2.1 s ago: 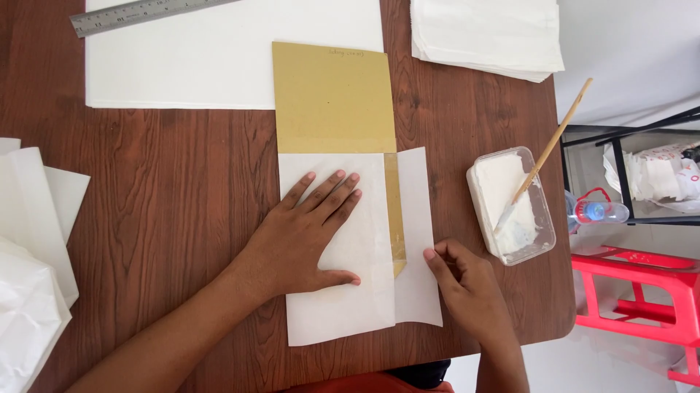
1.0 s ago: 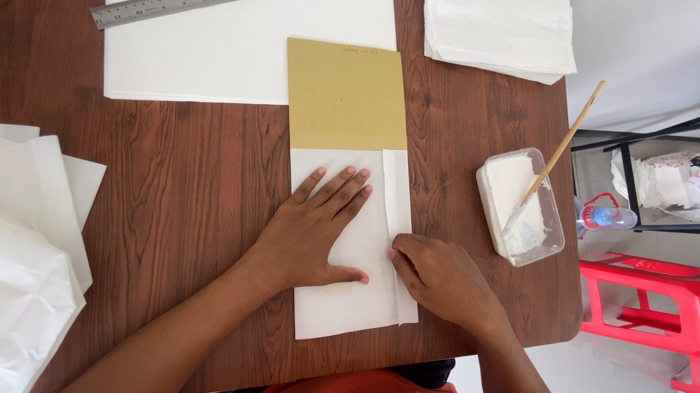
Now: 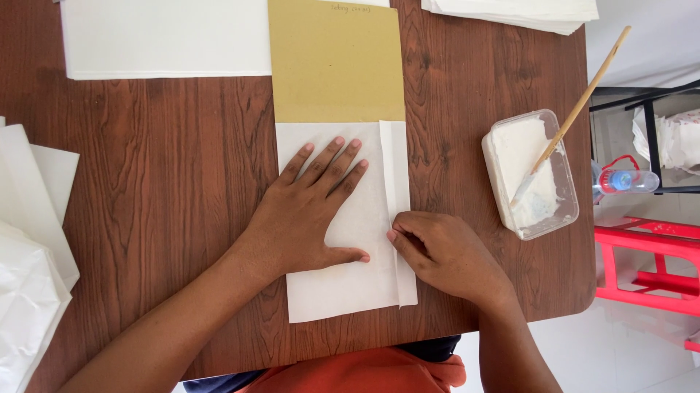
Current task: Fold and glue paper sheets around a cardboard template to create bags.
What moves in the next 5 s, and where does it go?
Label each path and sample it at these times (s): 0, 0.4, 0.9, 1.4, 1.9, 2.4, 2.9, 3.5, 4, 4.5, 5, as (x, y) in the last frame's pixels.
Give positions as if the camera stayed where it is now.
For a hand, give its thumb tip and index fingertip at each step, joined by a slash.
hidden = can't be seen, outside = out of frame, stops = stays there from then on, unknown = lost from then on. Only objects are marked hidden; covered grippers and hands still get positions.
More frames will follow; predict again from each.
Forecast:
white paper sheet folded into a bag: (347, 218) (347, 218) (347, 221) (345, 231) (343, 233) (345, 229) (347, 228) (345, 227) (342, 224) (344, 220) (361, 221)
left hand: (369, 261)/(364, 162) (370, 260)/(366, 158) (370, 262)/(364, 160) (362, 233)/(364, 163) (360, 235)/(368, 168) (364, 229)/(367, 159) (362, 226)/(366, 156) (362, 226)/(365, 156) (359, 224)/(362, 155) (361, 217)/(363, 153) (346, 327)/(375, 249)
right hand: (390, 234)/(409, 250) (389, 234)/(408, 249) (420, 202)/(422, 214) (397, 189)/(388, 142) (387, 199)/(377, 151) (393, 230)/(376, 175) (404, 290)/(385, 223) (406, 324)/(381, 252) (400, 358)/(377, 283) (429, 390)/(392, 315) (459, 296)/(440, 252)

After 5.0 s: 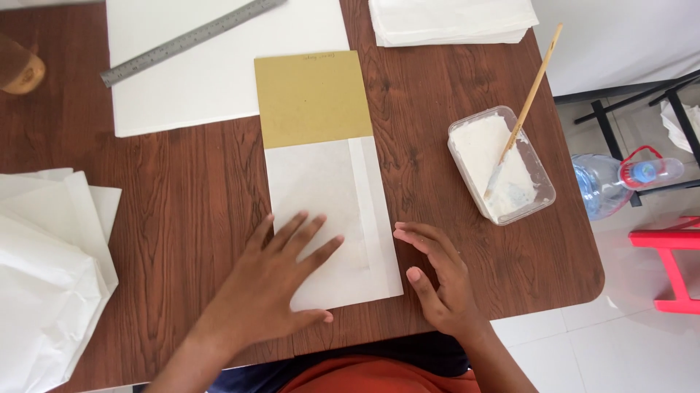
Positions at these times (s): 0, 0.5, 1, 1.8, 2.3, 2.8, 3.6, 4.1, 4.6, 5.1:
white paper sheet folded into a bag: (331, 218) (326, 223) (329, 224) (332, 220) (334, 230) (328, 232) (324, 226) stops
left hand: (331, 319)/(342, 239) (324, 300)/(319, 289) (327, 295)/(337, 271) (315, 272)/(340, 250) (301, 271)/(336, 204) (326, 239)/(335, 225) (320, 210)/(320, 212) (319, 207)/(314, 215) (327, 205)/(311, 220) (307, 214)/(316, 212)
right hand: (412, 268)/(398, 234) (405, 258)/(404, 228) (413, 253)/(414, 223) (414, 247)/(409, 224) (375, 251)/(363, 234) (345, 231)/(349, 239) (336, 213)/(339, 217) (337, 211)/(340, 210) stops

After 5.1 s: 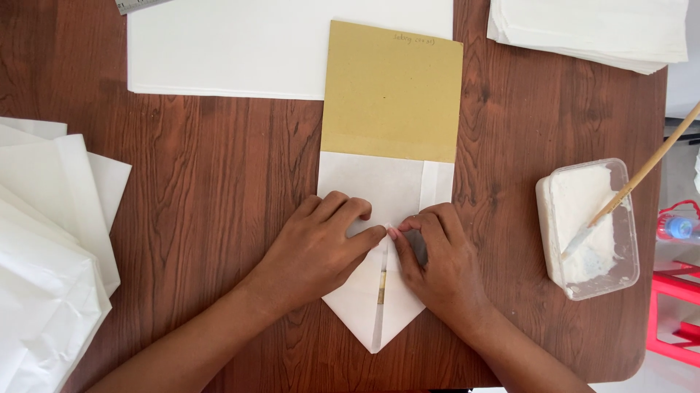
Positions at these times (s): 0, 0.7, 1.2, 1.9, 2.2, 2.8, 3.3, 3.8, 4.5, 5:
white paper sheet folded into a bag: (383, 241) (384, 247) (382, 248) (380, 251) (376, 254) (369, 254) (372, 256) (379, 259) (385, 258) (391, 245)
wooden glue brush: (634, 180) (634, 180) (634, 180) (634, 180) (634, 180) (634, 180) (634, 180) (634, 180) (624, 177) outside
left hand: (367, 230)/(378, 231) (369, 241)/(396, 229) (360, 239)/(389, 237) (366, 255)/(386, 231) (361, 261)/(383, 234) (355, 254)/(374, 241) (352, 251)/(386, 229) (361, 259)/(385, 230) (369, 260)/(395, 228) (370, 248)/(399, 220)
right hand: (396, 228)/(406, 229) (410, 255)/(408, 242) (426, 256)/(419, 240) (362, 339)/(349, 296) outside/(327, 335) outside/(361, 328) (381, 328)/(380, 269) (583, 245)/(597, 197) (633, 144)/(616, 169) outside

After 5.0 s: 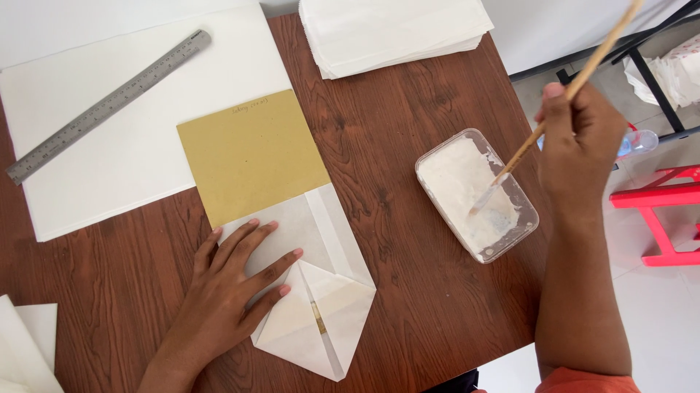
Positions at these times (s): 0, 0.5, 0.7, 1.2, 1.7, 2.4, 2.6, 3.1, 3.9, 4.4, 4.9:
white paper sheet folded into a bag: (301, 276) (296, 279) (291, 286) (281, 296) (278, 292) (277, 292) (277, 292) stops
wooden glue brush: (556, 107) (571, 125) (542, 146) (368, 223) (383, 293) (383, 281) (397, 282) (402, 290) (399, 286) stops
left hand: (283, 286)/(299, 253) (285, 298)/(298, 260) (283, 305)/(292, 262) (280, 341)/(284, 267) (277, 342)/(279, 270) (276, 341)/(279, 268) (276, 341)/(279, 267) (275, 336)/(278, 266) stops
right hand: (557, 82)/(542, 119) (597, 78)/(576, 112) (605, 93)/(593, 116) (362, 213)/(369, 226) (382, 290)/(399, 288) (375, 265)/(388, 267) (416, 269)/(429, 265) (407, 290)/(402, 277) (413, 279)/(407, 270) (401, 286)/(402, 273) (410, 282)/(405, 271)

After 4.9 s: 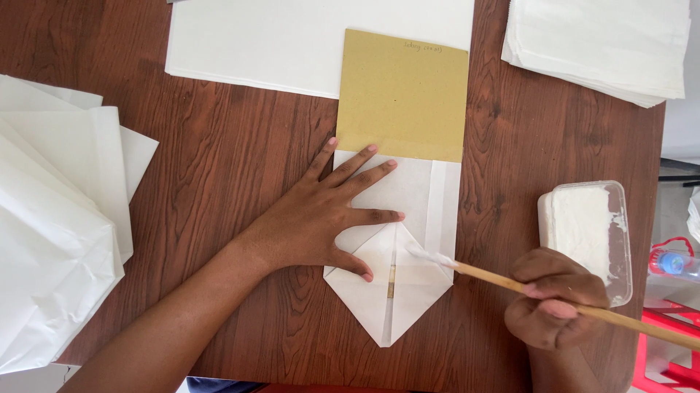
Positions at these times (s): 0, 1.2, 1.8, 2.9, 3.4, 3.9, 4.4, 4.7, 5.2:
white paper sheet folded into a bag: (392, 239) (396, 241) (395, 240) (397, 240) (408, 239) (396, 251) (391, 244) stops
wooden glue brush: (558, 300) (523, 323) (515, 330) (642, 248) (686, 216) (647, 227) stops
left hand: (374, 282)/(403, 217) (377, 286)/(407, 213) (376, 285)/(405, 212) (378, 275)/(397, 220) (388, 250)/(403, 225) (373, 251)/(374, 248) (365, 255)/(359, 250) (365, 249)/(356, 253) (409, 239)/(401, 240)
right hand: (563, 306)/(533, 290) (516, 331)/(509, 312) (500, 331)/(495, 318) outside/(697, 286) (681, 203)/(686, 193) (431, 308)/(426, 283) (425, 276)/(412, 268) (412, 256)/(421, 253) (411, 257)/(421, 254)

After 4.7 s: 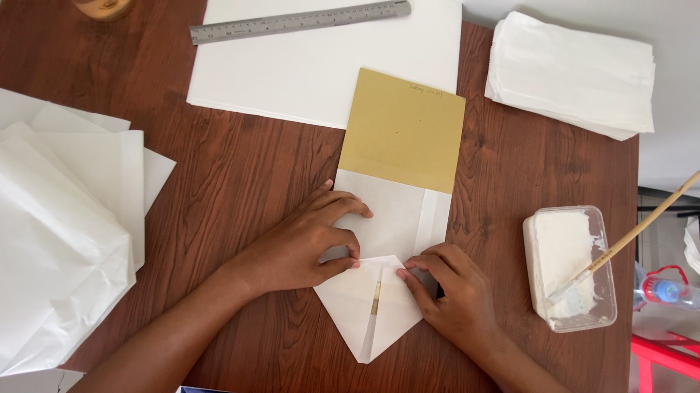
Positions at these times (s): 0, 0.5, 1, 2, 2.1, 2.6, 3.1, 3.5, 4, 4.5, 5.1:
left hand: (358, 261)/(350, 264) (400, 252)/(393, 253) (402, 252)/(396, 254) (360, 263)/(354, 259) (360, 263)/(355, 262) (353, 260)/(363, 261) (349, 262)/(363, 266) (351, 259)/(373, 266) (348, 261)/(370, 269) (350, 259)/(370, 268) (364, 277)/(356, 277)
right hand: (403, 269)/(412, 266) (403, 270)/(412, 267) (401, 284)/(401, 273) (402, 283)/(406, 268) (403, 282)/(406, 269) (407, 276)/(416, 286) (421, 288)/(405, 279) (421, 282)/(409, 280) (401, 285)/(409, 291) (407, 288)/(400, 289) (407, 299)/(395, 287)

